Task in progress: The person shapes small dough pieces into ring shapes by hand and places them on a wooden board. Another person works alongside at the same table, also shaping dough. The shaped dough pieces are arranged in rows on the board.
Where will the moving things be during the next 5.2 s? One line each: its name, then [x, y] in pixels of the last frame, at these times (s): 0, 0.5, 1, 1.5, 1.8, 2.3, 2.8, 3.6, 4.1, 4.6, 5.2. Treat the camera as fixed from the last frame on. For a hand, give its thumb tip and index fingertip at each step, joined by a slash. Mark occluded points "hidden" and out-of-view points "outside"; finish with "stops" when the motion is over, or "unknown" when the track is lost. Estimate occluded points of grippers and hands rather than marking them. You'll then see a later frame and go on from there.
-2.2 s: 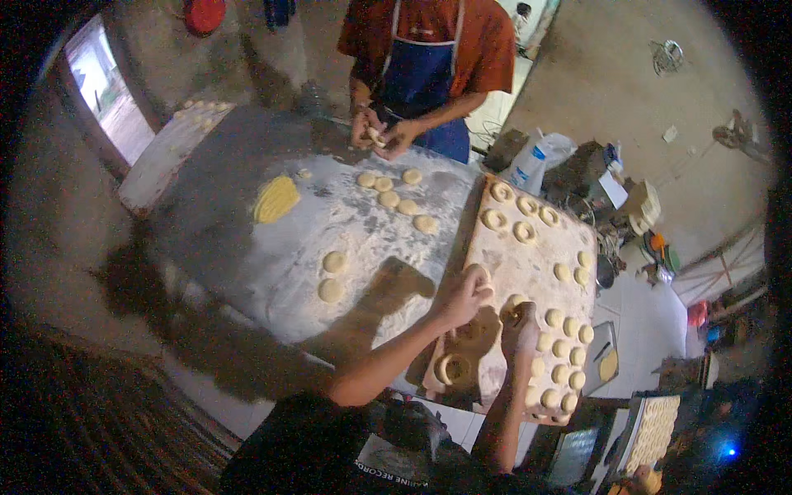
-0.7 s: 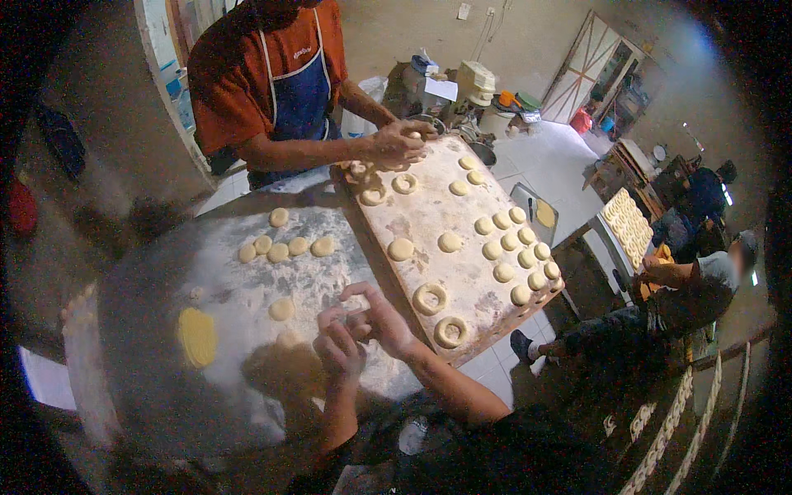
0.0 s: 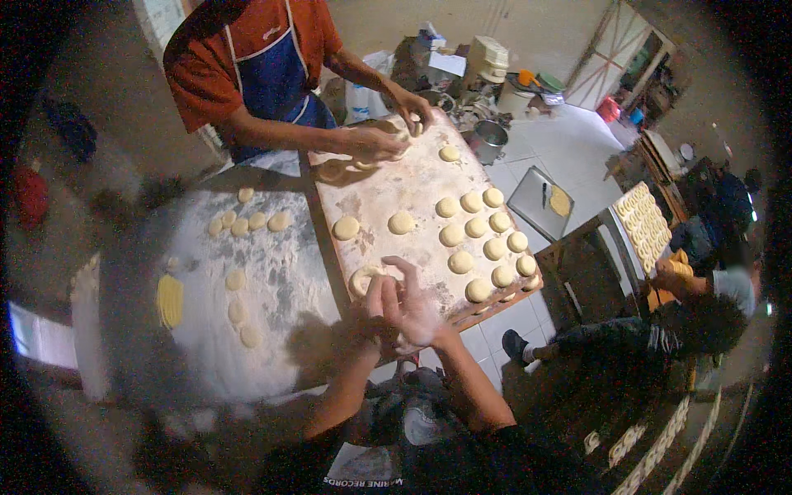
dough piece: [389, 312] [442, 294] [436, 300] [435, 311] stops
dough piece: hidden [480, 289] [480, 289] [468, 270] [286, 292] [244, 299] [234, 298] [366, 297] [413, 278] [406, 261] [405, 270]
dough piece: [460, 262] [460, 262] [460, 262] [423, 253] [284, 329] [279, 329] stops
dough piece: hidden hidden hidden hidden hidden hidden hidden hidden [493, 249] [493, 249] [466, 232]
left hand: [386, 283]/[391, 285] [427, 275]/[430, 270] [428, 308]/[413, 271] [424, 256]/[419, 245] [293, 328]/[291, 319] [251, 307]/[248, 304] [249, 306]/[229, 289] [364, 276]/[367, 278] [410, 264]/[407, 261] [397, 272]/[379, 243] [467, 245]/[461, 229]
right hand: [391, 283]/[396, 273] [433, 288]/[444, 258] [441, 298]/[453, 272] [459, 283]/[463, 265] [297, 289]/[288, 282] [256, 303]/[253, 290] [252, 294]/[248, 289] [365, 277]/[365, 264] [418, 258]/[411, 243] [412, 264]/[427, 230] [493, 265]/[502, 256]

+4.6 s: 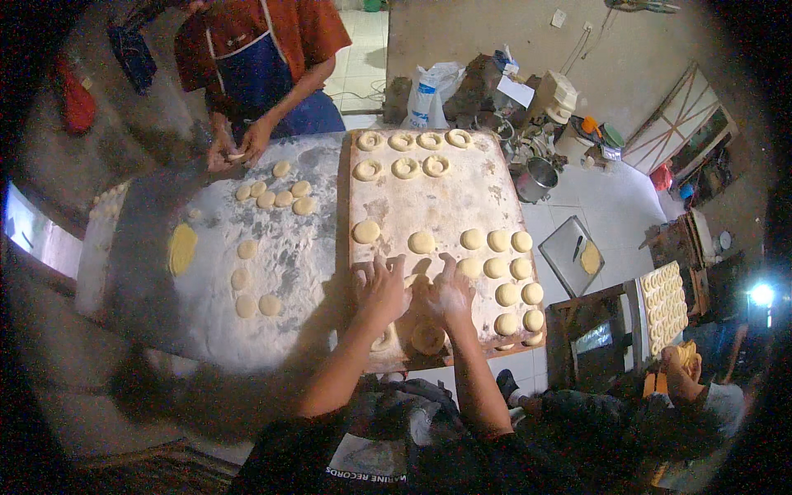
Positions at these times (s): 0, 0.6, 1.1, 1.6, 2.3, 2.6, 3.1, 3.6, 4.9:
dough piece: [506, 324] [514, 316] [277, 260] [241, 271] [259, 281] [313, 298] [451, 332] [471, 326] [467, 326]
dough piece: [506, 295] [484, 271] [251, 269] hidden hidden hidden [251, 278] stops
left hand: [406, 289]/[396, 255] [482, 284]/[481, 265] [262, 274]/[258, 265] [258, 281]/[256, 272] [268, 277]/[271, 269] [309, 282]/[317, 278] [439, 295]/[440, 299] [475, 294]/[462, 267] [290, 317]/[285, 307]
right hand: [423, 285]/[449, 256] [502, 310]/[514, 304] [280, 272]/[276, 260] [264, 283]/[264, 262] [262, 276]/[281, 247] [311, 288]/[325, 267] [471, 312]/[466, 289] [480, 310]/[508, 300] [303, 281]/[309, 265]

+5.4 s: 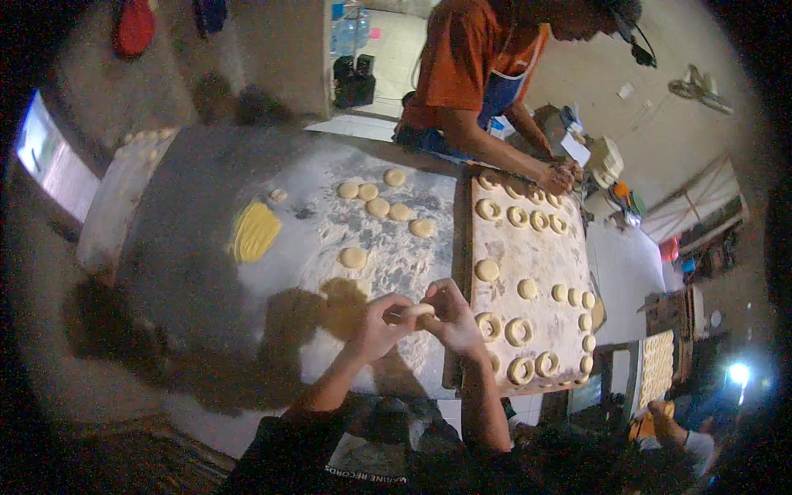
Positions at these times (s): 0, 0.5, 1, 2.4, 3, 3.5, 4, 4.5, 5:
dough piece: [421, 311] [452, 323] [546, 338] [550, 328] [544, 332] stops
dough piece: hidden hidden hidden hidden [596, 356] [419, 269] [401, 272] [412, 290] [538, 339]
dough piece: hidden hidden hidden hidden [594, 335] [383, 277] [386, 281] [389, 285] [392, 290]
left hand: [416, 318]/[413, 305] [441, 312]/[442, 290] [521, 320]/[516, 321] [538, 333]/[537, 303] [599, 342]/[596, 337] [392, 287]/[391, 276] [401, 285]/[400, 271] [392, 285]/[390, 278] [512, 316]/[507, 316]
right hand: [416, 315]/[427, 291] [446, 314]/[458, 283] [563, 327]/[546, 315] [542, 331]/[565, 311] [590, 355]/[593, 349] [418, 271]/[418, 263] [405, 276]/[415, 254] [411, 286]/[420, 259] [551, 335]/[535, 315]

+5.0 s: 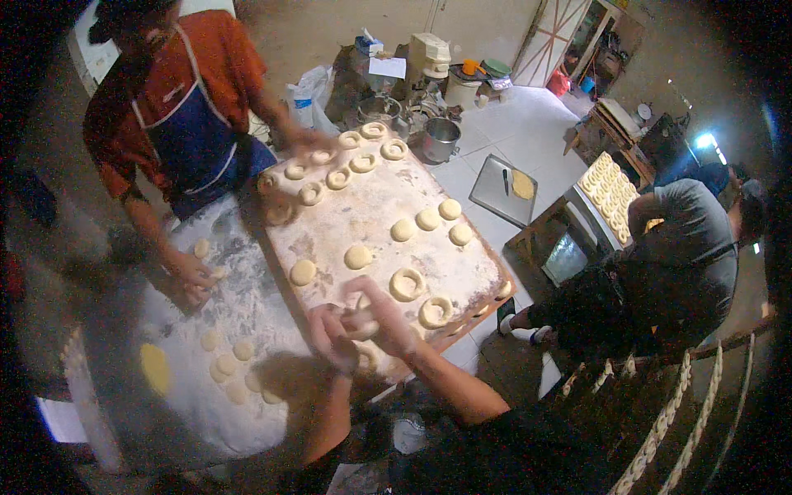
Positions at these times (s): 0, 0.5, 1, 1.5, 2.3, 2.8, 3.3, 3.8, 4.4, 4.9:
dough piece: [355, 324] [476, 297] [475, 290] [478, 288] hidden hidden [471, 290] stops
dough piece: hidden hidden hidden hidden [267, 339] [241, 362] [228, 378] [312, 343] [458, 291] [457, 242]
left hand: [329, 311]/[335, 308] [443, 281]/[441, 281] [459, 268]/[440, 244] [463, 292]/[453, 258] [275, 367]/[266, 362] [255, 364]/[243, 355] [239, 373]/[236, 355] [286, 332]/[299, 330] [424, 267]/[420, 271] [447, 231]/[433, 229]
right hand: [364, 312]/[343, 298] [483, 276]/[457, 259] [471, 275]/[494, 246] [479, 259]/[483, 251] [270, 342]/[258, 328] [248, 349]/[234, 321] [225, 362]/[220, 341] [306, 327]/[300, 313] [465, 271]/[439, 256] [446, 231]/[448, 219]

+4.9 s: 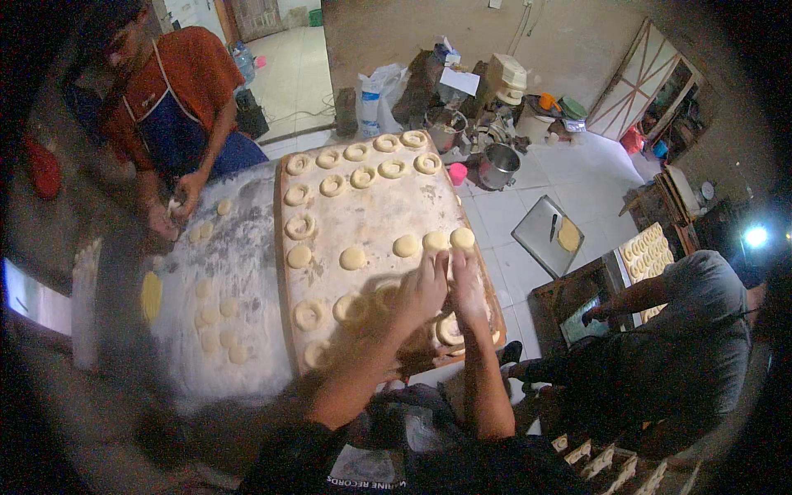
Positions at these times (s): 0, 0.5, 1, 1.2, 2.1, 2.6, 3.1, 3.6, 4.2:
dough piece: [449, 275] [436, 284] [427, 293] stops
dough piece: hidden hidden hidden hidden [221, 347] [216, 334] [255, 325] [426, 329] [479, 317]
left hand: [443, 260]/[432, 254] [428, 299]/[426, 274] [433, 337]/[447, 325] [423, 339]/[435, 329] [226, 359]/[224, 352] [217, 337]/[210, 321] [257, 306]/[266, 308] [415, 296]/[417, 295] [491, 278]/[477, 269]
right hand: [446, 261]/[457, 248] [444, 299]/[461, 268] [446, 356]/[455, 322] [446, 350]/[456, 327] [231, 355]/[224, 340] [211, 327]/[212, 314] [255, 315]/[259, 294] [451, 311]/[430, 297] [499, 297]/[519, 288]

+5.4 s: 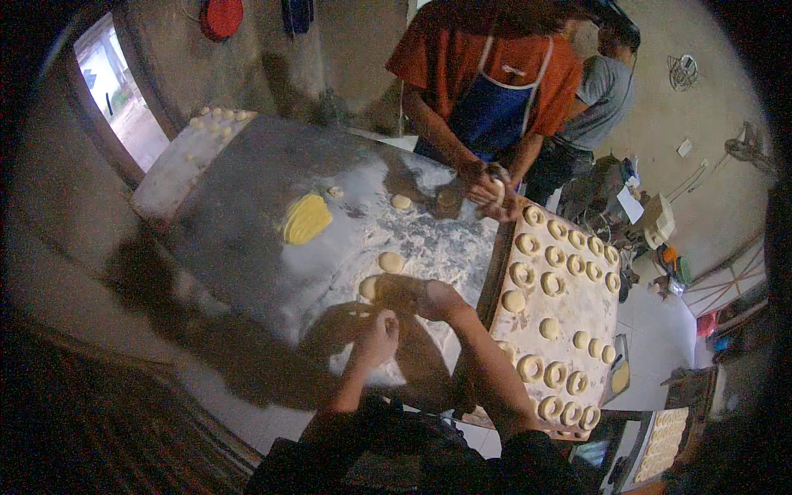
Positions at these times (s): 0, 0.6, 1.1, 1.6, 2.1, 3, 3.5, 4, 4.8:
dough piece: [418, 297] [409, 308] [446, 329] [579, 378] [608, 391] [601, 387] stops
dough piece: [608, 354] [608, 354] [608, 354] [608, 354] [608, 354] [600, 354] [508, 322] [436, 318] [426, 317]
dough piece: [595, 348] [595, 348] [595, 348] [595, 348] [595, 348] [606, 338] [446, 331] [397, 319] hidden
left hand: [396, 325]/[389, 315] [400, 314]/[402, 296] [446, 319]/[449, 315] [577, 352]/[569, 351] [615, 376]/[608, 373] [596, 348]/[595, 334] [446, 335]/[444, 323] [406, 322]/[401, 310] [425, 311]/[433, 303]
right hand: [410, 304]/[409, 289] [406, 315]/[415, 286] [459, 327]/[460, 305] [586, 368]/[582, 353] [614, 377]/[617, 368] [596, 353]/[602, 348] [503, 334]/[505, 316] [429, 322]/[432, 308] [450, 320]/[457, 296]

